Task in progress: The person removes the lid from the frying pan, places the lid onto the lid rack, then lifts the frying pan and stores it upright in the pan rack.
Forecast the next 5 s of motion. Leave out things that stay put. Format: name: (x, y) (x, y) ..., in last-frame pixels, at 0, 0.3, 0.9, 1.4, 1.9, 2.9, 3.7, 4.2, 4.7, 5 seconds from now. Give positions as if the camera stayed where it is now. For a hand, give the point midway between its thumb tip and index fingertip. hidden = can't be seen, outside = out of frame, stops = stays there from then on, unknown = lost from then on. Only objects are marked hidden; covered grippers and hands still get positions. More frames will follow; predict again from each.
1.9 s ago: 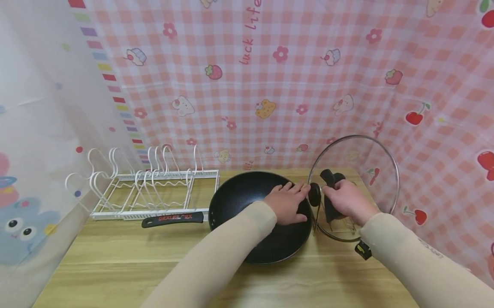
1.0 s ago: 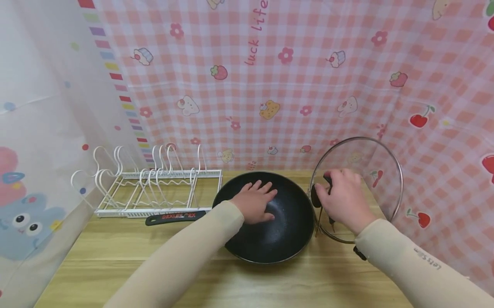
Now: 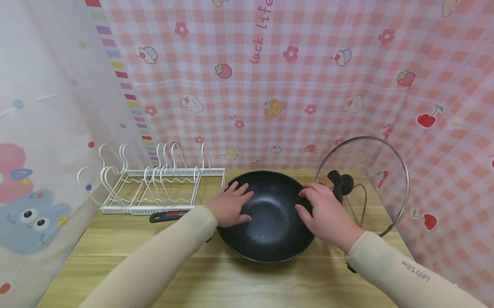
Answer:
right hand: (295, 199) (292, 204) (287, 217) (284, 230) (283, 240) (287, 237) (280, 241) (283, 238) (285, 234) (278, 236)

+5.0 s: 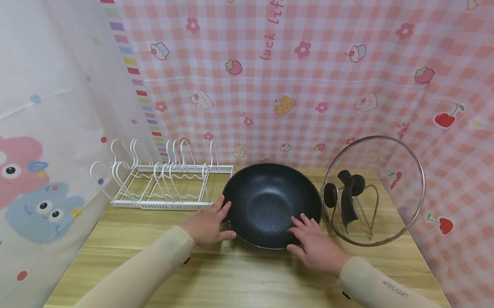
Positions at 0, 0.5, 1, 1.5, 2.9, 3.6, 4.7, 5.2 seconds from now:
black frying pan: (272, 206) (272, 203) (272, 200) (272, 198) stops
right hand: (286, 235) (285, 233) (289, 229) (290, 226) (284, 225) (286, 224) (283, 224) (282, 222)

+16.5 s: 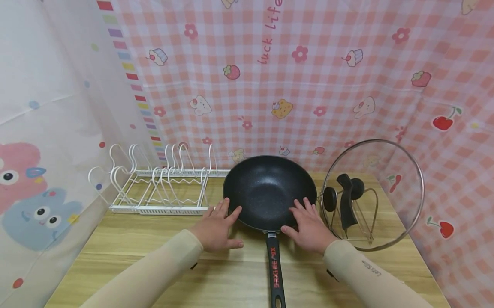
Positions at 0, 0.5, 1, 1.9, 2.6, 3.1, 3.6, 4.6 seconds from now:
right hand: (284, 215) (288, 215) (295, 214) (289, 223) (282, 234) (278, 241) (275, 247) (266, 263)

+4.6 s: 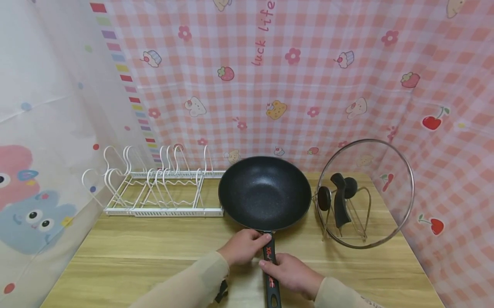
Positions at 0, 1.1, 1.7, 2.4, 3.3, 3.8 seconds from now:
left hand: (267, 237) (275, 240) (278, 236) (275, 233) stops

